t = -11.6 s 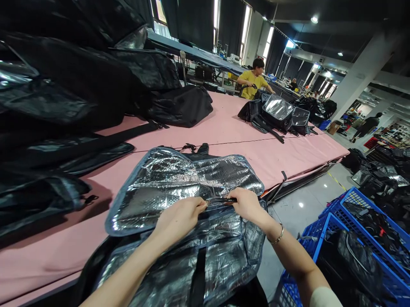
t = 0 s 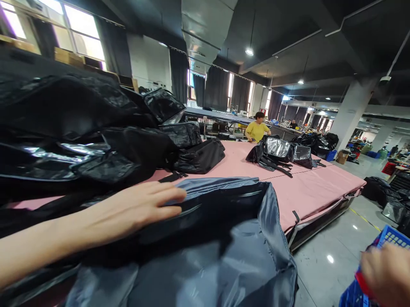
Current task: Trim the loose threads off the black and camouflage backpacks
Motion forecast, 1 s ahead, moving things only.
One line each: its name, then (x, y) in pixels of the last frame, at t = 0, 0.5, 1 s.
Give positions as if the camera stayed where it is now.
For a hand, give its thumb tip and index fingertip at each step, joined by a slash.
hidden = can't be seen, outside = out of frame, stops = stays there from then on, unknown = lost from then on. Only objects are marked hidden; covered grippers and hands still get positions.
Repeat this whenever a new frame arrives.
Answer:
black backpack with silver and gray lining: (199, 247) (192, 256) (199, 250)

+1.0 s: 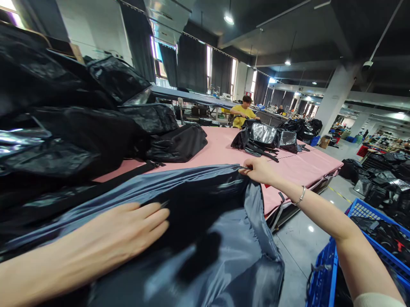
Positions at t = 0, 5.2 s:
black backpack with silver and gray lining: (176, 237) (124, 267)
black thread snips with red ribbon: (247, 168) (208, 202)
left hand: (151, 221)/(156, 232) (116, 202)/(130, 197)
right hand: (241, 170)/(247, 175) (202, 205)/(198, 194)

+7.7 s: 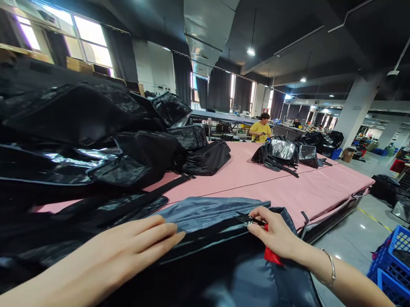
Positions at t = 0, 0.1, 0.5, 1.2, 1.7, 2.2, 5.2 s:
black backpack with silver and gray lining: (205, 256) (203, 257) (206, 251) (203, 259) (202, 259) (203, 262) (196, 272)
black thread snips with red ribbon: (252, 221) (253, 219) (286, 194) (262, 209) (236, 210) (226, 213) hidden
left hand: (158, 243)/(189, 243) (145, 239)/(176, 242) unknown
right hand: (250, 227)/(248, 221) (252, 226)/(251, 219) (280, 201)/(278, 197) (262, 213)/(258, 206) (240, 212)/(236, 212) (232, 214)/(229, 213) unknown

